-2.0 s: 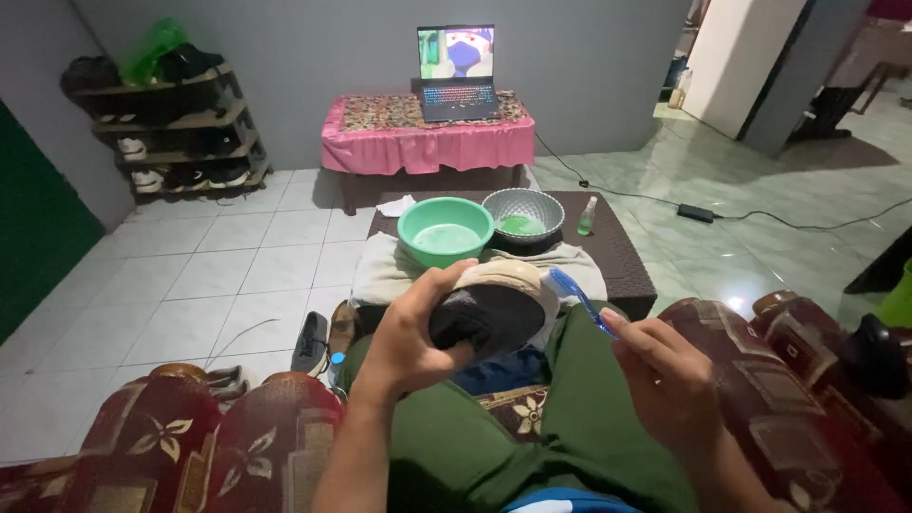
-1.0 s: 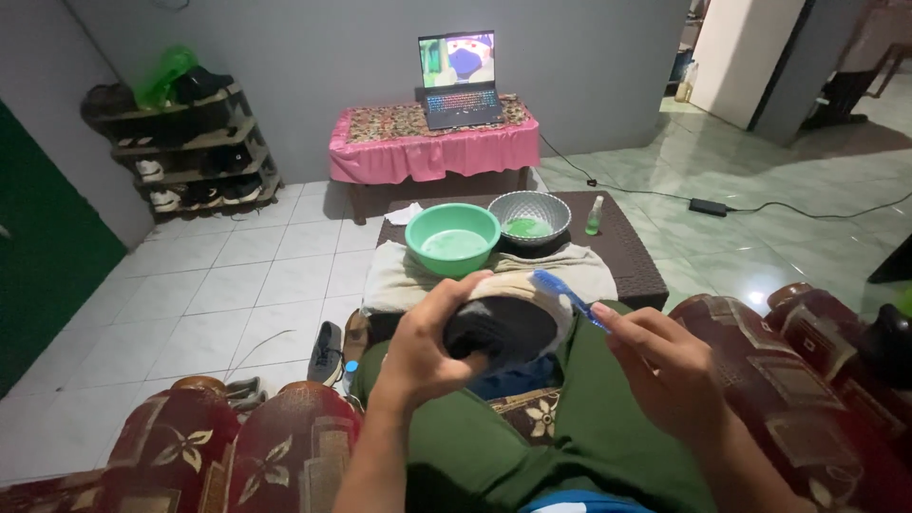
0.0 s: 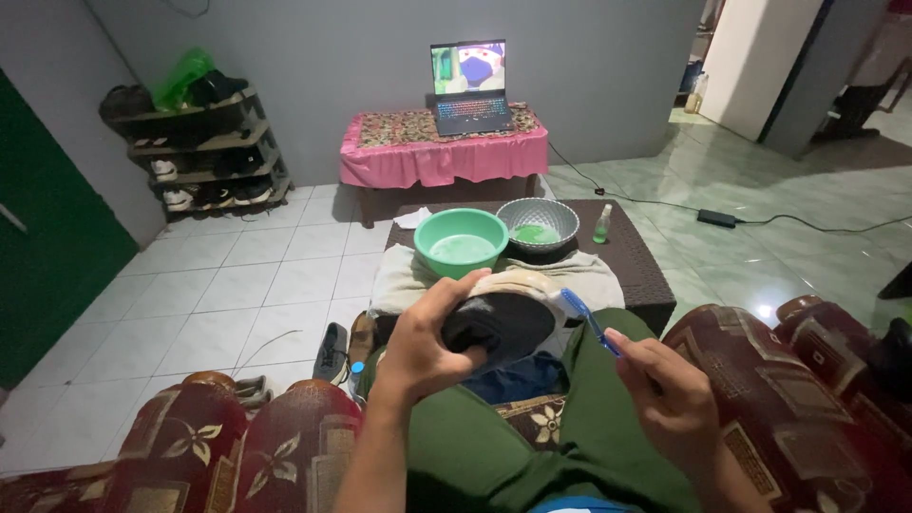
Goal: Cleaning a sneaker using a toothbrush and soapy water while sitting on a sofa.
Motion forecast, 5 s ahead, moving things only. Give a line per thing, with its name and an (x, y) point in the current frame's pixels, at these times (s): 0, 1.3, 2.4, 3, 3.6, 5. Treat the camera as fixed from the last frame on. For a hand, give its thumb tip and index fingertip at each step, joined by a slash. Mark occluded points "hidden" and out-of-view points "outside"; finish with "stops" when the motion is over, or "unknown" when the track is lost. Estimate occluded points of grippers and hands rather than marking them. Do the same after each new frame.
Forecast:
gray sneaker with white sole: (506, 319) (517, 324) (519, 327) (520, 351) (533, 385) (544, 395)
blue toothbrush: (598, 329) (600, 315) (617, 321) (621, 332) (598, 348) (637, 380)
left hand: (477, 350)/(487, 271) (493, 355)/(504, 279) (495, 359)/(505, 281) (496, 374)/(523, 307) (534, 423)/(549, 347) (548, 421)/(566, 368)
right hand: (618, 365)/(610, 331) (630, 352)/(618, 320) (647, 341)/(638, 316) (650, 349)/(631, 323) (623, 354)/(612, 334) (658, 371)/(636, 365)

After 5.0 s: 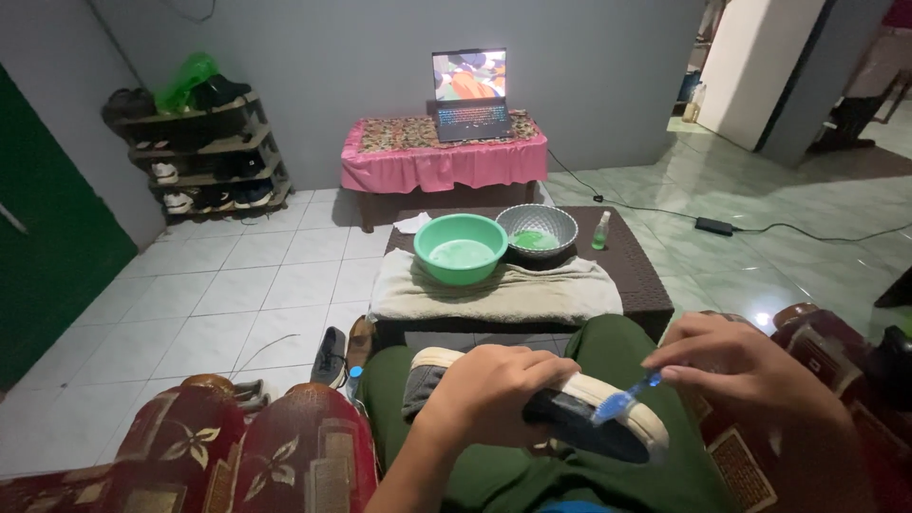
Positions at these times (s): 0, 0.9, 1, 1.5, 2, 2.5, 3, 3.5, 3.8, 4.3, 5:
gray sneaker with white sole: (549, 402) (535, 393) (527, 388) (516, 374) (508, 368) (504, 368) (509, 371) (511, 373) (510, 373) (513, 369) (527, 348)
blue toothbrush: (641, 388) (665, 379) (676, 378) (670, 376) (652, 367) (649, 376) (635, 377) (635, 386) (653, 394) (664, 389) (672, 352)
left hand: (552, 428)/(570, 375) (538, 445)/(554, 368) (536, 414)/(549, 361) (533, 392)/(532, 347) (519, 388)/(516, 340) (502, 381)/(513, 334) (520, 385)/(521, 343) (515, 389)/(524, 345) (512, 390)/(520, 341) (524, 388)/(524, 344) (517, 350)/(520, 318)
right hand: (662, 378)/(640, 373) (692, 375)/(666, 370) (706, 377)/(680, 367) (697, 377)/(670, 370) (681, 378)/(663, 363) (676, 390)/(660, 365) (662, 391)/(648, 367) (657, 398)/(644, 372) (673, 397)/(659, 374) (685, 393)/(671, 372) (695, 371)/(700, 351)

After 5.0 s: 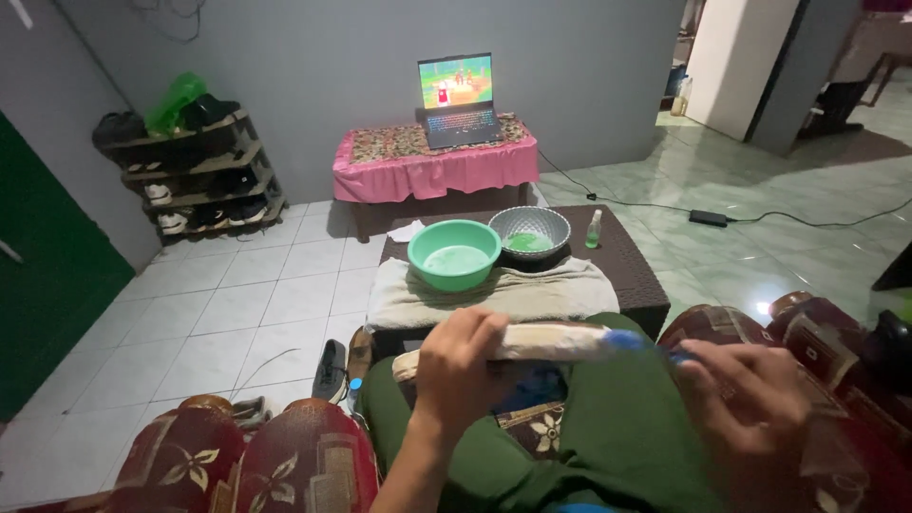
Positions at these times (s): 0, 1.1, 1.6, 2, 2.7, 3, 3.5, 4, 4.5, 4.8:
left hand: (507, 357)/(507, 324) (507, 361)/(513, 325) (522, 361)/(514, 329) (528, 365)/(518, 332) (522, 370)/(516, 331) (521, 368)/(518, 332) (519, 359)/(506, 324) (518, 351)/(499, 323) (523, 363)/(516, 329) (517, 364)/(518, 329)
right hand: (684, 369)/(689, 348) (660, 375)/(649, 357) (660, 379)/(646, 365) (660, 372)/(646, 356) (668, 376)/(655, 360) (667, 372)/(654, 356) (667, 372)/(655, 359) (659, 362)/(648, 349) stops

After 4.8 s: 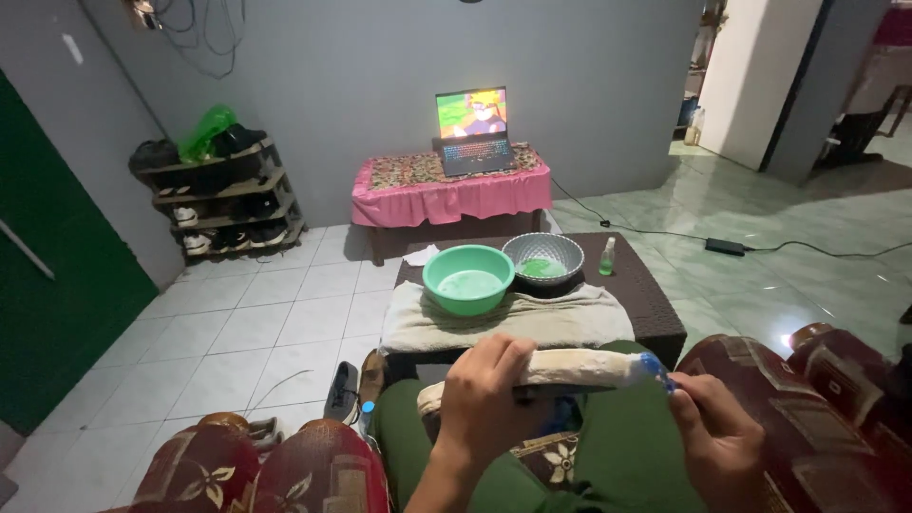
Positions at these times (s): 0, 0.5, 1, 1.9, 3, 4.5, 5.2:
gray sneaker with white sole: (533, 378) (531, 379) (532, 379) (536, 382) (593, 405) (566, 389) (561, 390)
blue toothbrush: (665, 380) (670, 384) (666, 381) (665, 391) (666, 327) (623, 334) (634, 346)
left hand: (531, 390)/(532, 355) (534, 387)/(528, 356) (529, 390)/(530, 357) (545, 397)/(537, 357) (513, 396)/(567, 353) (539, 376)/(542, 329) (539, 353)/(548, 341)
right hand: (675, 396)/(662, 380) (681, 402)/(670, 383) (676, 398)/(662, 384) (679, 409)/(672, 387) (610, 341)/(604, 334) (652, 351)/(647, 355) (654, 364)/(657, 362)

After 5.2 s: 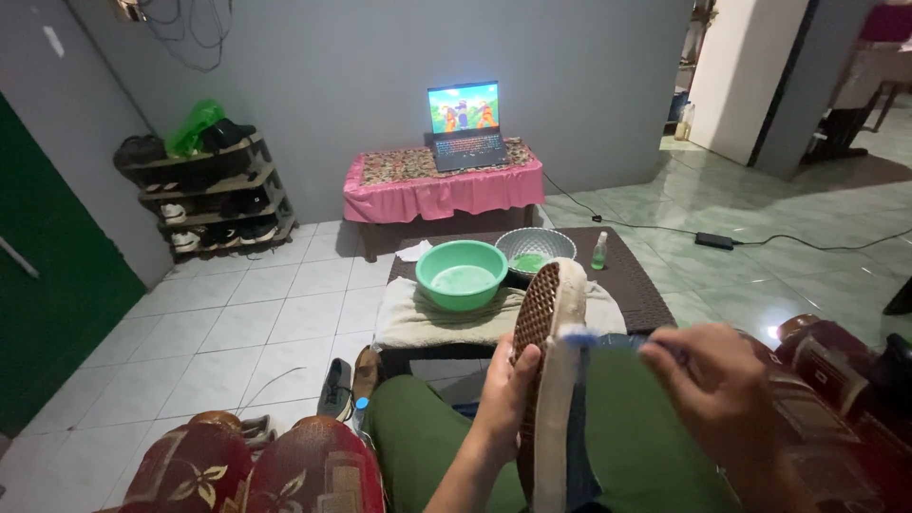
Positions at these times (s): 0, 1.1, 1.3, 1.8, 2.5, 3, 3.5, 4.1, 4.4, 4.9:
gray sneaker with white sole: (556, 385) (543, 380) (541, 381) (531, 378) (525, 375) (524, 379) (521, 379) (522, 378) (527, 377) (508, 357)
blue toothbrush: (627, 341) (596, 388) (616, 326) (614, 318) (605, 326) (595, 356) (592, 348) (595, 336) (579, 406) (566, 347)
left hand: (533, 349)/(542, 336) (526, 341)/(530, 334) (524, 336)/(531, 335) (520, 320)/(525, 328) (506, 334)/(514, 318) (508, 334)/(517, 319) (507, 333)/(516, 324) (502, 331)/(515, 326) (510, 335)/(517, 321) (480, 331)/(492, 319)
right hand: (647, 358)/(650, 356) (619, 396)/(620, 386) (634, 345)/(638, 336) (625, 326)/(635, 321) (622, 344)/(625, 335) (616, 371)/(618, 365) (611, 367)/(612, 356) (615, 353)/(617, 344) (598, 414)/(601, 403) (597, 383)/(583, 345)

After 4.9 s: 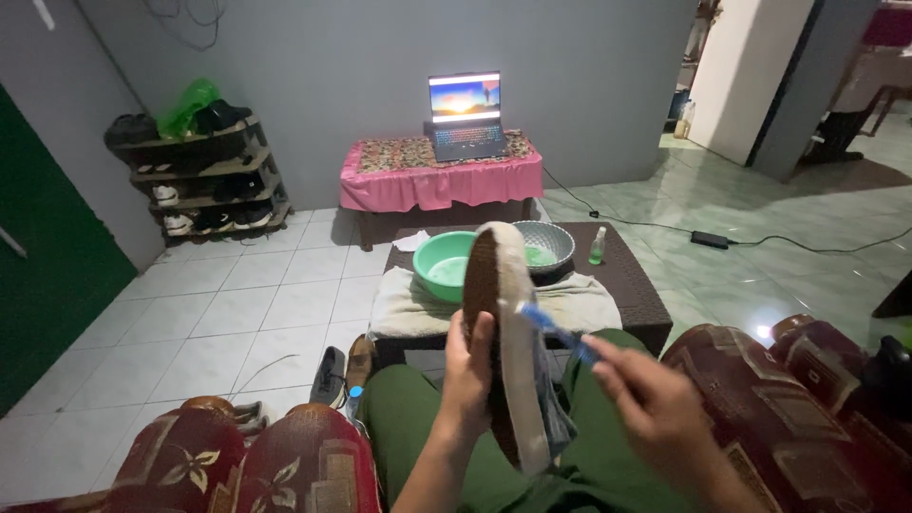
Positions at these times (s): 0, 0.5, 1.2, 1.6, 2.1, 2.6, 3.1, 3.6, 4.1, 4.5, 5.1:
gray sneaker with white sole: (510, 348) (435, 319) (402, 319) (390, 319) (392, 320) (423, 327) (446, 331) (477, 338) (486, 335) (494, 339) (502, 342)
blue toothbrush: (569, 339) (525, 398) (515, 374) (537, 393) (525, 401) (523, 393) (527, 386) (536, 385) (529, 406) (562, 392) (532, 455)
left hand: (483, 321)/(494, 309) (377, 315)/(404, 291) (366, 313)/(392, 294) (351, 312)/(384, 290) (343, 318)/(387, 287) (360, 322)/(411, 285) (391, 304)/(435, 272) (452, 301)/(499, 315) (465, 319)/(540, 317) (470, 322)/(532, 303) (473, 325)/(561, 328)
right hand: (598, 375)/(585, 337) (569, 445)/(548, 401) (556, 417)/(533, 376) (572, 425)/(557, 397) (558, 424)/(540, 402) (557, 424)/(541, 396) (566, 414)/(544, 386) (573, 391)/(554, 375) (559, 403)/(544, 388) (578, 401)/(566, 377) (558, 434)/(551, 420)

